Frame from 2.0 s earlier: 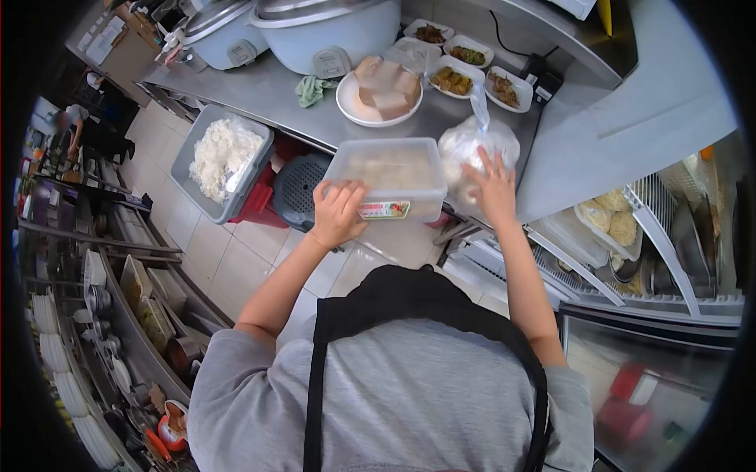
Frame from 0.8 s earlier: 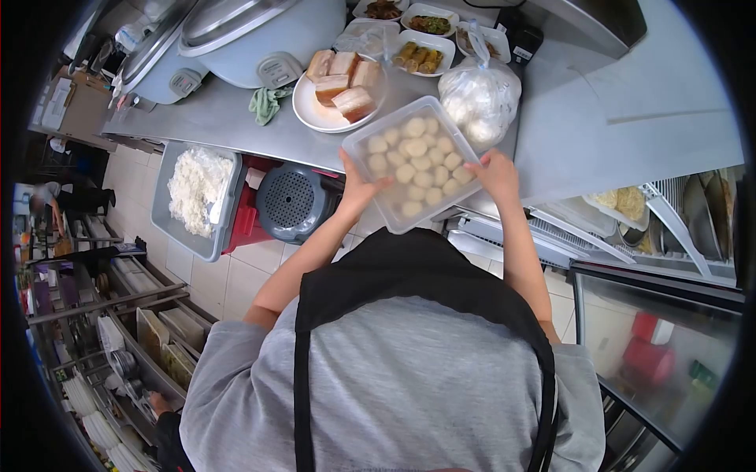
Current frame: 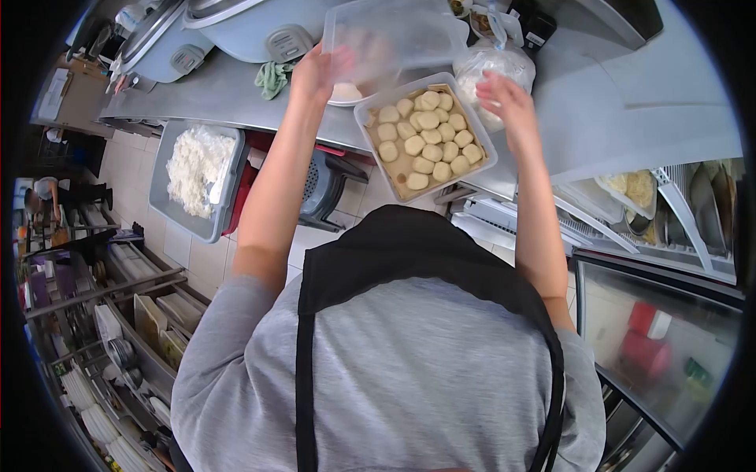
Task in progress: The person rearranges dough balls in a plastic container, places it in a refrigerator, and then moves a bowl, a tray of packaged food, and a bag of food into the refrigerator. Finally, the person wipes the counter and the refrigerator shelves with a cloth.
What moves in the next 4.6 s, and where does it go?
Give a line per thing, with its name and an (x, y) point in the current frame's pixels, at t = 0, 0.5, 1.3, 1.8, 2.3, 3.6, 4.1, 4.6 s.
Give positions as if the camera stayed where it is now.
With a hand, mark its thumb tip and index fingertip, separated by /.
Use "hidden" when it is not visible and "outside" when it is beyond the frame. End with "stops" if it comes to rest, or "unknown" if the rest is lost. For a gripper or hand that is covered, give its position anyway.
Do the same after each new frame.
translucent plastic lid: (393, 35) (378, 42) stops
left hand: (329, 50)/(330, 38) (347, 76)/(334, 60) (389, 146)/(389, 127) (424, 178)/(432, 162) (416, 181)/(413, 162) (427, 157)/(437, 145) (417, 158)/(434, 148) (419, 170)/(433, 154)
right hand: (492, 73)/(483, 72) (481, 129)/(480, 123) stops

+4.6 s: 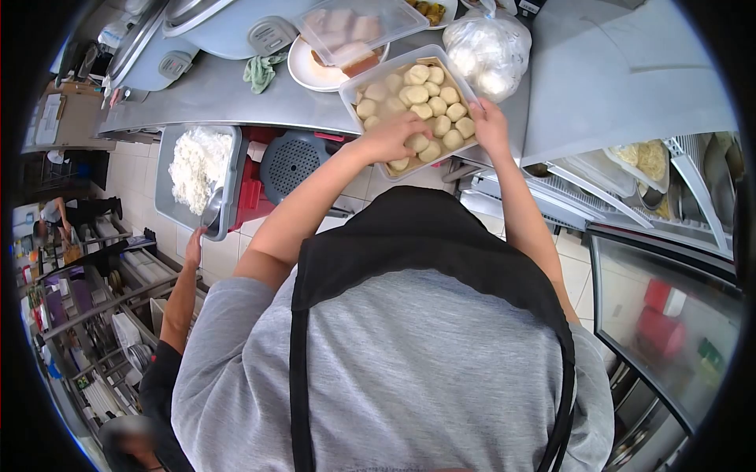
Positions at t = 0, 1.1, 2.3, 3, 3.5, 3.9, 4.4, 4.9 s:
pale dough ball: hidden hidden (448, 109) (503, 102) (494, 102) stops
left hand: (414, 150)/(427, 132) (409, 143)/(423, 123) (400, 133)/(404, 124) (400, 143)/(405, 131) (406, 138)/(413, 129) (411, 146)/(428, 135) (399, 140)/(411, 124) (403, 124)/(408, 110)
right hand: (472, 101)/(473, 97) (437, 143)/(433, 120) (446, 110)/(461, 113) (506, 96)/(512, 90) (496, 98)/(498, 88) stops

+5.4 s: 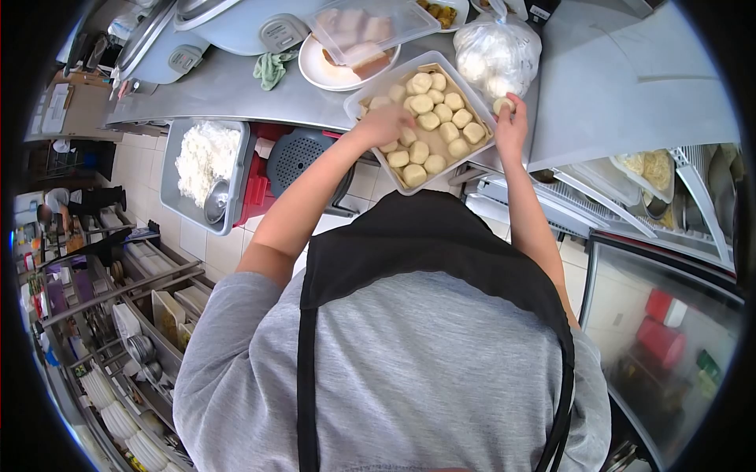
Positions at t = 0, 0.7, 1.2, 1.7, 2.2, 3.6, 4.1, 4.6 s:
left hand: (405, 127)/(411, 119) (382, 121)/(393, 108) (382, 115)/(396, 105) (384, 103)/(394, 96) (424, 109)/(420, 89) (403, 106)/(412, 92) (390, 133)/(405, 114) (430, 125)/(426, 106)

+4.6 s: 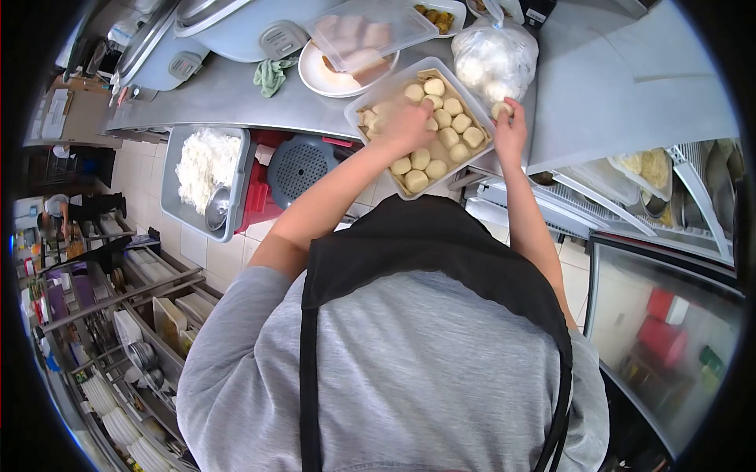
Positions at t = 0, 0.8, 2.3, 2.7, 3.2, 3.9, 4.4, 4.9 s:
left hand: (430, 130)/(426, 112) (445, 154)/(452, 143) (409, 174)/(409, 151) (409, 175)/(409, 153) (410, 175)/(409, 153) (417, 128)/(410, 109) (407, 136)/(412, 124) (391, 103)/(394, 93)
right hand: (503, 108)/(505, 96) (502, 108)/(505, 97) (433, 141)/(430, 124) (435, 144)/(428, 133) (433, 139)/(431, 129) (441, 135)/(439, 129) (476, 67)/(472, 62) (419, 143)/(416, 126)

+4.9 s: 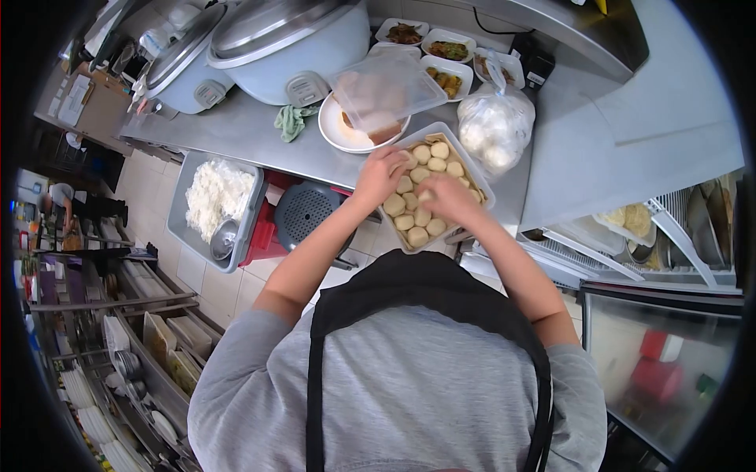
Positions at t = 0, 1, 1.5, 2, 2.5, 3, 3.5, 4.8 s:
clear plastic container of dough balls: (426, 186) (426, 186) (426, 186) (427, 189) (427, 185) (432, 183) (430, 176) (453, 195)
translucent plastic lid: (389, 92) (387, 88) (417, 167) (425, 185) (425, 182) (431, 179) (429, 170) (452, 189)
left hand: (401, 165)/(405, 156) (359, 114)/(359, 112) (334, 167)/(361, 162) (394, 221)/(379, 196) (411, 226)/(405, 216) (409, 219)/(406, 205) (416, 206)/(409, 192) (410, 220)/(406, 214)
right hand: (423, 203)/(422, 187) (489, 179)/(499, 161) (473, 153)/(469, 139) (472, 158)/(471, 153) (471, 160)/(471, 143) (489, 198)/(491, 181) (563, 277)/(565, 283) unknown

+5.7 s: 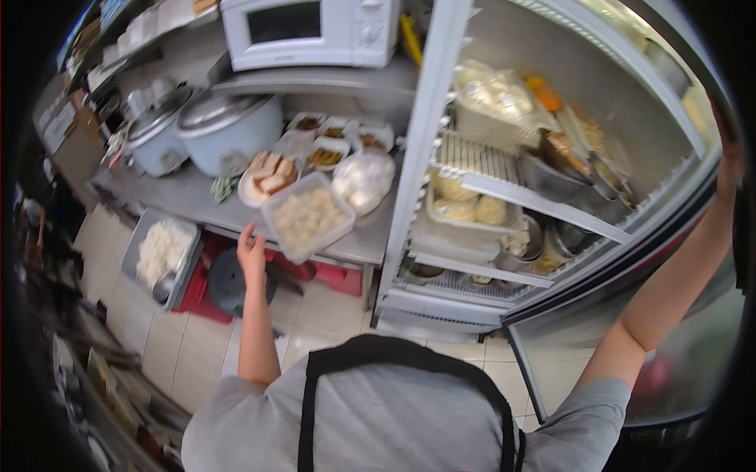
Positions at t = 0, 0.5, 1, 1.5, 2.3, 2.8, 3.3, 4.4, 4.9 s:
clear plastic container of dough balls: (307, 218) (307, 219) (270, 273) (251, 273) (353, 226) (666, 84) outside hidden hidden
translucent plastic lid: (307, 215) (305, 214) (270, 270) (251, 270) (350, 216) (674, 34) outside hidden hidden
narrow metal tray of white food pieces: (505, 156) (396, 229) (352, 236) (317, 196) (348, 207) (412, 232) (412, 232) hidden hidden
left hand: (262, 232)/(253, 221) (290, 233)/(294, 235) (242, 298)/(247, 295) (222, 306)/(229, 302) (258, 265)/(290, 242) unknown

